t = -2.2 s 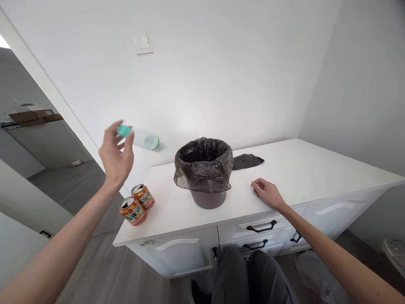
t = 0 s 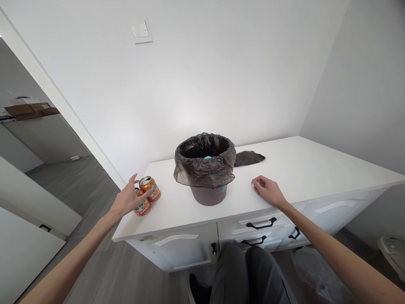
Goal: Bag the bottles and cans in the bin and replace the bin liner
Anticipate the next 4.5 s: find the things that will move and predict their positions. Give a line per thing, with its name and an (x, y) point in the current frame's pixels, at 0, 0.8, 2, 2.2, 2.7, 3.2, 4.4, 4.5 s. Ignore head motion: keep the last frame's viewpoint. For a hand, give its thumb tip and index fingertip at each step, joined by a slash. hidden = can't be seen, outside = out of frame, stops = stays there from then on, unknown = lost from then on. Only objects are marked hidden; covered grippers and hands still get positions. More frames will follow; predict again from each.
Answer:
orange soda can: (141, 203) (188, 140) (197, 154) (197, 154) (197, 154) (197, 154) hidden hidden
orange soda can: (151, 189) (151, 189) (194, 145) (203, 136) (209, 152) stops
left hand: (152, 189)/(138, 174) (195, 140)/(180, 125) unknown

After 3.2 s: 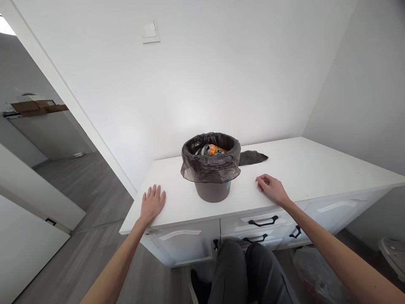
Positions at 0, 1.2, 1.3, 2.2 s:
black bin liner: (211, 164) (211, 164) (211, 164) (210, 156)
right hand: (257, 179)/(258, 184) (257, 181)/(257, 184) (257, 181)/(257, 184) (234, 137)/(242, 133)

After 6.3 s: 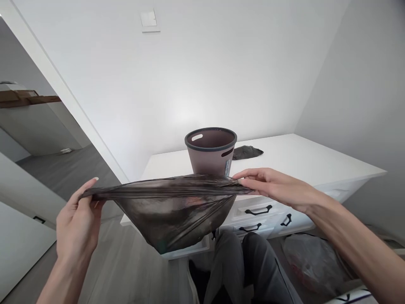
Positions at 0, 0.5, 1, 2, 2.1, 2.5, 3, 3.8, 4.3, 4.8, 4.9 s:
black bin liner: (179, 211) (176, 206) (234, 234) (249, 250) (250, 253) (245, 230) (250, 240) (278, 237) (304, 231) (289, 227) (277, 225)
right hand: (239, 181)/(234, 181) (265, 169)/(268, 182) (333, 137)/(327, 154) (236, 211)/(218, 155) (228, 194)/(210, 179) (300, 122)/(277, 160) (268, 115)/(281, 148) (308, 141)/(326, 153) (347, 133)/(379, 136) (336, 135)/(359, 136) (324, 138)/(349, 141)

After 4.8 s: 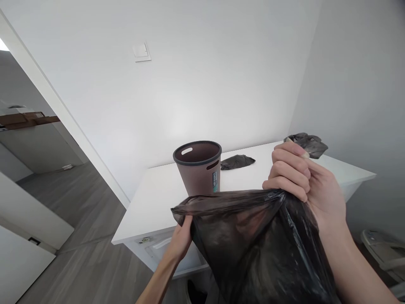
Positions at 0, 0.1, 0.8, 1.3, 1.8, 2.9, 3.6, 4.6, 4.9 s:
black bin liner: (263, 245) (250, 243) (228, 256) (221, 270) (216, 268) (211, 281) (214, 271) (211, 260) (214, 272)
left hand: (187, 207)/(195, 199) (179, 201)/(188, 191) (203, 191)/(198, 216) (208, 207)/(201, 230) (199, 205)/(196, 228) (197, 229)/(222, 226) (207, 235)/(182, 204) (206, 215)/(211, 222) (210, 211)/(218, 215)
right hand: (286, 158)/(308, 157) (281, 158)/(303, 161) (209, 192)/(217, 206) (205, 221)/(209, 222) (206, 196)/(209, 212) (182, 230)/(180, 224) (192, 189)/(184, 211) (210, 178)/(202, 217) (214, 175)/(215, 220)

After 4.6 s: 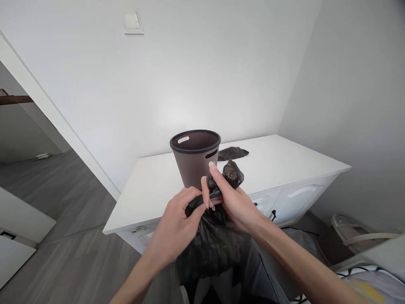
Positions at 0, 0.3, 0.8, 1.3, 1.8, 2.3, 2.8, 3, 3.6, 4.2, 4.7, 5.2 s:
black bin liner: (215, 241) (220, 251) (227, 231) (236, 252) (237, 241) (240, 237) (237, 245) (236, 241) (236, 231) (265, 243) (239, 232) (255, 239)
left hand: (208, 199)/(212, 206) (214, 195)/(220, 199) (198, 179)/(205, 191) (218, 192)/(205, 198) (217, 184)/(215, 195) (219, 187)/(222, 198) (217, 205)/(227, 216) (222, 200)/(227, 209) (222, 186)/(227, 196) (245, 186)/(243, 207) (220, 169)/(222, 189) (202, 165)/(210, 181)
right hand: (215, 161)/(205, 200) (222, 157)/(220, 202) (216, 178)/(208, 187) (217, 218)/(204, 170) (226, 202)/(217, 171) (241, 174)/(233, 184) (222, 190)/(221, 204) (235, 176)/(232, 195) (249, 201)/(239, 201) (255, 182)/(247, 184) (260, 192)/(238, 184) (274, 204)/(265, 206)

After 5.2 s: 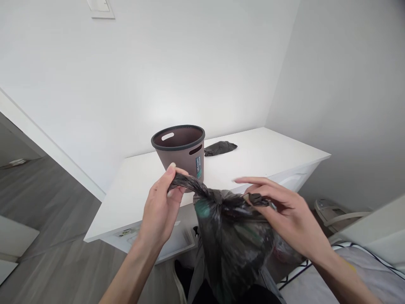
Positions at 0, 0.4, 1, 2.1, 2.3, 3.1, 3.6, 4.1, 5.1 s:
black bin liner: (234, 239) (207, 255) (257, 210) (251, 152) stops
spare black bin liner: (220, 149) (220, 149) (220, 149) (220, 149) (220, 149) (220, 149) (212, 159) (214, 199) (217, 223)
left hand: (177, 166)/(186, 183) (207, 170)/(212, 199) (162, 173)/(171, 191) (158, 182)/(159, 194) (158, 181)/(159, 194) (157, 183)/(158, 196) (157, 186)/(159, 198) (174, 196)/(176, 201) (197, 204)/(192, 216)
right hand: (253, 201)/(244, 204) (207, 218)/(211, 230) (250, 154)/(245, 165) (231, 162)/(231, 158) (226, 174)/(223, 165) unknown

